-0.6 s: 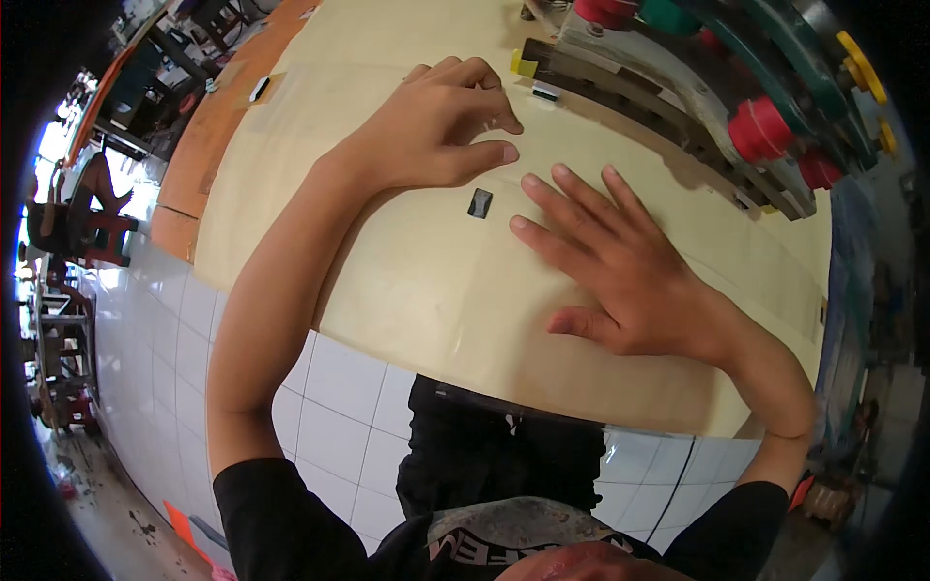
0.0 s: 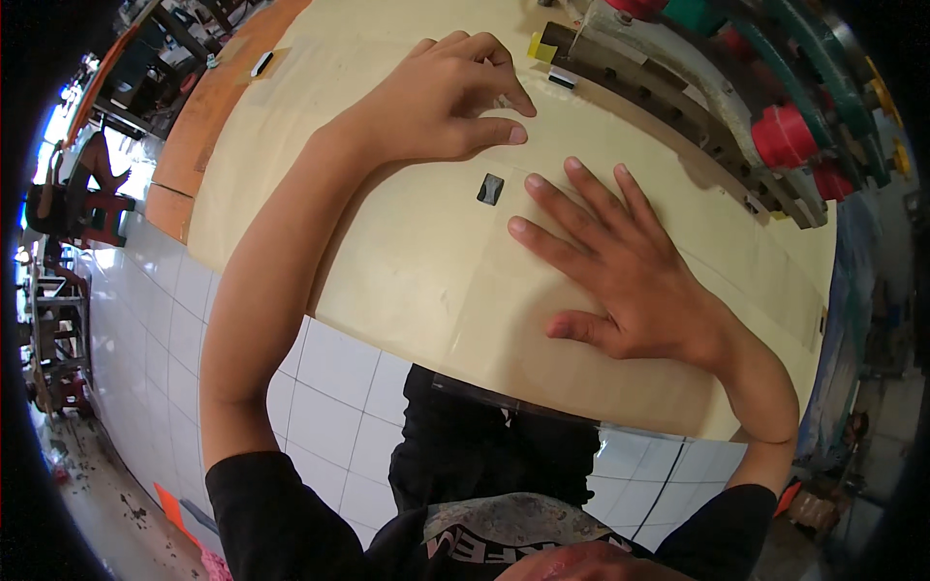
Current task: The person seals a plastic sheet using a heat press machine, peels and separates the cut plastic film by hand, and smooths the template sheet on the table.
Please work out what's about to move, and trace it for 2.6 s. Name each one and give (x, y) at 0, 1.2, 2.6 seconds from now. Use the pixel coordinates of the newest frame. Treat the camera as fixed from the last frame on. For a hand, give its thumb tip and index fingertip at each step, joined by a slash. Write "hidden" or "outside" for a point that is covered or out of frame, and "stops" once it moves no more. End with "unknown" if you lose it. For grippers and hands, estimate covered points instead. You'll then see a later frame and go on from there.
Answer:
left hand: (516, 139)/(518, 110) (506, 138)/(511, 106) (491, 131)/(498, 105)
right hand: (547, 328)/(522, 230) (569, 286)/(572, 184) (724, 300)/(737, 242)

